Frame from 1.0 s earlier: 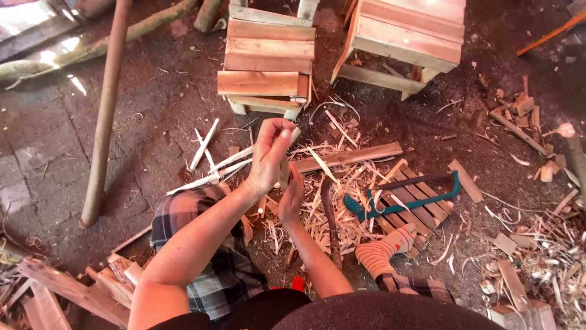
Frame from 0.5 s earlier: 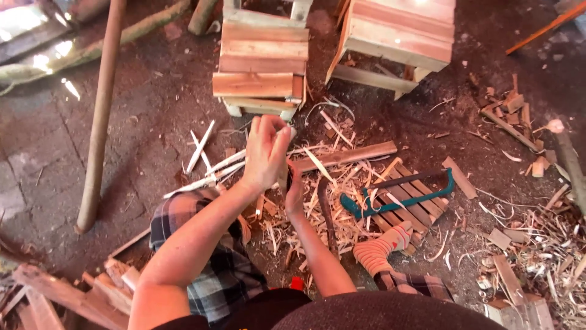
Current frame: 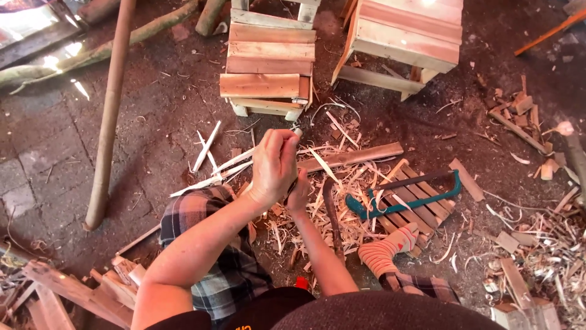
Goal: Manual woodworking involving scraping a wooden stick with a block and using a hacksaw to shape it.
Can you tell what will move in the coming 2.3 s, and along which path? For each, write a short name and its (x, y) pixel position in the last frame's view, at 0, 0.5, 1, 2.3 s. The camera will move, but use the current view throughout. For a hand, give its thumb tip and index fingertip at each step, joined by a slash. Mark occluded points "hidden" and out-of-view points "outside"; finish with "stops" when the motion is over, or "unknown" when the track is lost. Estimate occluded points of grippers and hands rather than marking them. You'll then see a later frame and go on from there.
wooden stick: (277, 158) (273, 158) (280, 158) (289, 174)
left hand: (296, 138)/(297, 141) (301, 145)/(307, 145) (305, 151)/(313, 151) (305, 147)/(307, 147)
right hand: (299, 166)/(286, 158) (306, 164)/(293, 166) (311, 169)/(293, 171) (307, 159)/(287, 160)

